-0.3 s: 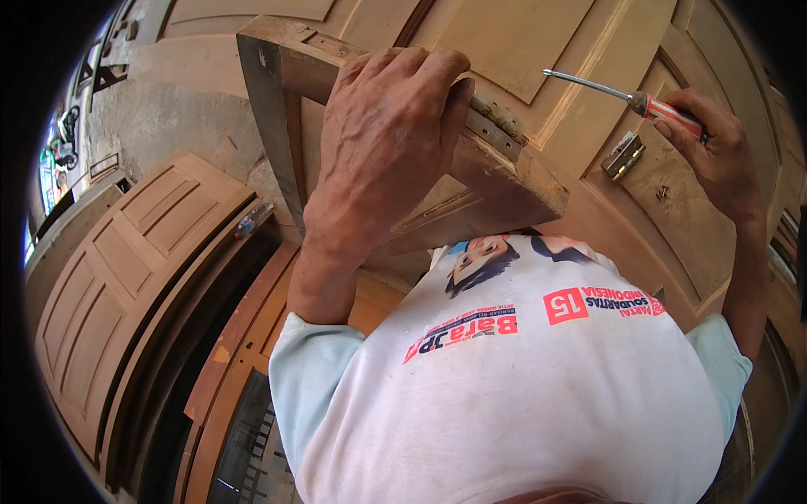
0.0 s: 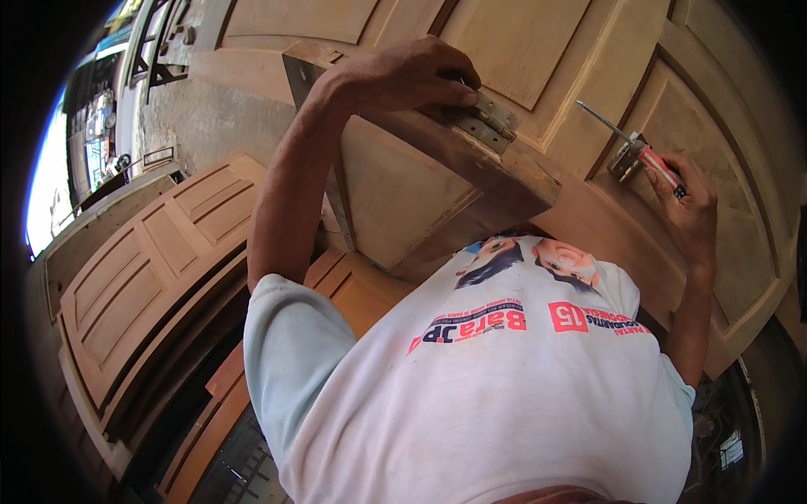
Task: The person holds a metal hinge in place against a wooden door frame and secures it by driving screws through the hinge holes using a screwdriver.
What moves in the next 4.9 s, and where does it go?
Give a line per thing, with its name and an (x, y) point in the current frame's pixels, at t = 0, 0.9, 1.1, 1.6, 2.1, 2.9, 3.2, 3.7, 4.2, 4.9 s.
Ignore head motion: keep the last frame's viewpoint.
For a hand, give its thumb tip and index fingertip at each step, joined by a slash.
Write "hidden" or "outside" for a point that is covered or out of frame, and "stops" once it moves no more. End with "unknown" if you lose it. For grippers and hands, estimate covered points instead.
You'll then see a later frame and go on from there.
screwdriver with stars-and-stripes handle: (638, 147) (640, 126) (645, 132) (637, 127) stops
metal butt hinge: (485, 122) (489, 116) (490, 114) (457, 113) (469, 111) (465, 126) (458, 130) (456, 132) (458, 126) (463, 124)
left hand: (472, 93)/(471, 82) (472, 145)/(471, 112) (498, 181)/(490, 136) (459, 172)/(452, 133) (476, 170)/(462, 129) (495, 203)/(443, 148) (491, 208)/(441, 154) (488, 209)/(435, 150) (484, 207)/(432, 145) (483, 199)/(436, 140)
right hand: (653, 169)/(663, 159) (640, 160)/(656, 143) (653, 167)/(668, 150) (683, 208)/(686, 202) (671, 199)/(677, 196) (674, 207)/(682, 204) (672, 215)/(679, 211) (676, 216)/(684, 209) (677, 198)/(679, 199) (689, 210)/(686, 207)

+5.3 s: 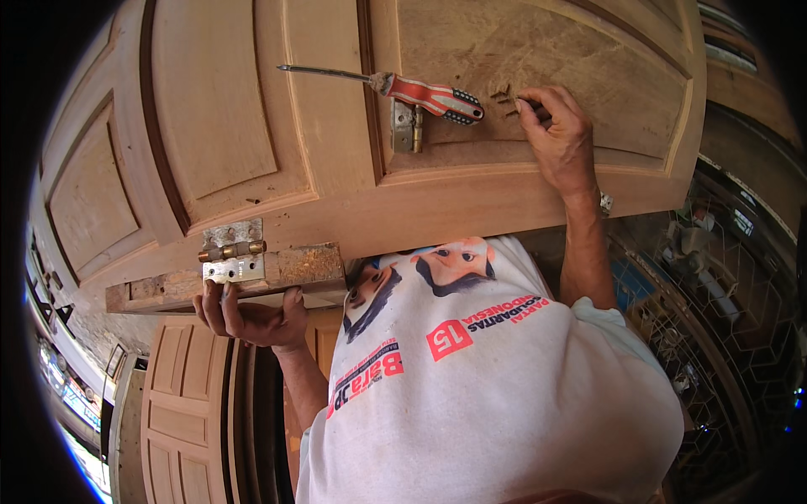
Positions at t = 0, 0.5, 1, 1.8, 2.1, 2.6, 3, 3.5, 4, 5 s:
small metal screw: hidden hidden hidden hidden hidden (528, 96) (522, 92) (516, 87) (511, 87) (501, 79)
right hand: (521, 104)/(524, 94) (528, 94)/(524, 84) (525, 100)/(532, 82) (521, 99)/(512, 83) (519, 97)/(516, 85) (527, 103)/(531, 94) (523, 97)/(526, 91) (516, 93)/(527, 81) (512, 93)/(526, 76) (512, 84)/(508, 71)

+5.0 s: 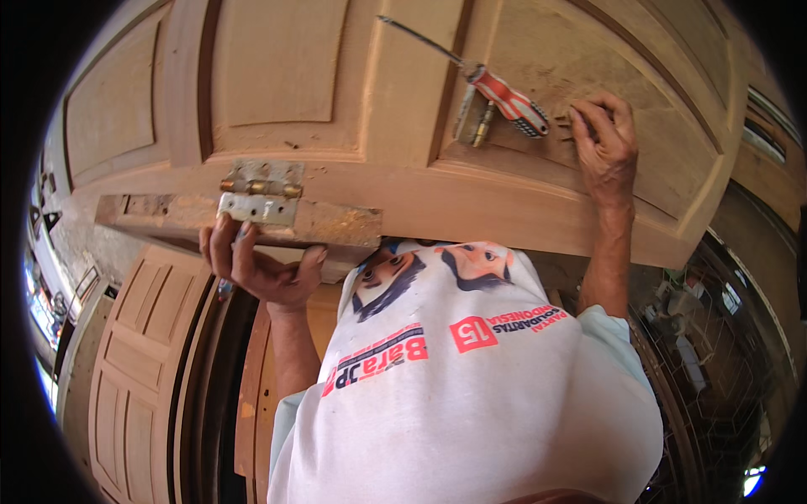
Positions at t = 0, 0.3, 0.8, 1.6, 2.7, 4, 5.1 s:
metal butt hinge: (261, 192) (260, 190) (250, 192) (263, 180) (232, 203) hidden (230, 201)
small metal screw: (570, 108) (564, 90) (272, 195) (283, 199) (273, 192) stops
left hand: (334, 244)/(254, 226) (352, 238)/(269, 220) (359, 244)/(276, 226) (367, 232)/(293, 212) (348, 225)/(258, 210) unknown
right hand: (577, 116)/(580, 103) (564, 100)/(574, 84) (293, 193)/(278, 187) (301, 205)/(293, 193) (289, 191)/(273, 181) (294, 196)/(271, 187) (281, 195)/(271, 185)

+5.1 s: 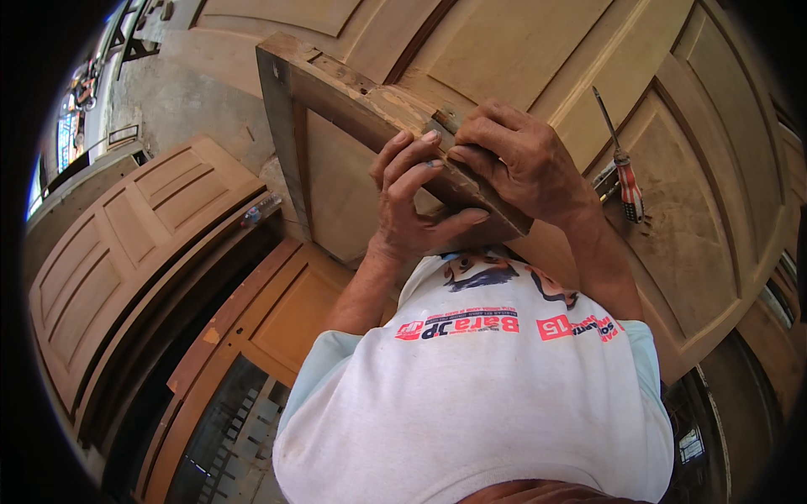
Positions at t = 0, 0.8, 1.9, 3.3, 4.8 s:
screwdriver with stars-and-stripes handle: (620, 156) (616, 160) (571, 156) (552, 97) (590, 85)
metal butt hinge: (441, 129) (473, 137) stops
left hand: (485, 212)/(439, 164) (449, 165)/(435, 144) (454, 161)/(451, 145) (454, 165)/(451, 147) (519, 132)/(521, 106)
right hand: (459, 155)/(462, 142) (616, 198)/(630, 168) (623, 183)/(620, 149) (640, 67)/(610, 8) (631, 35)/outside

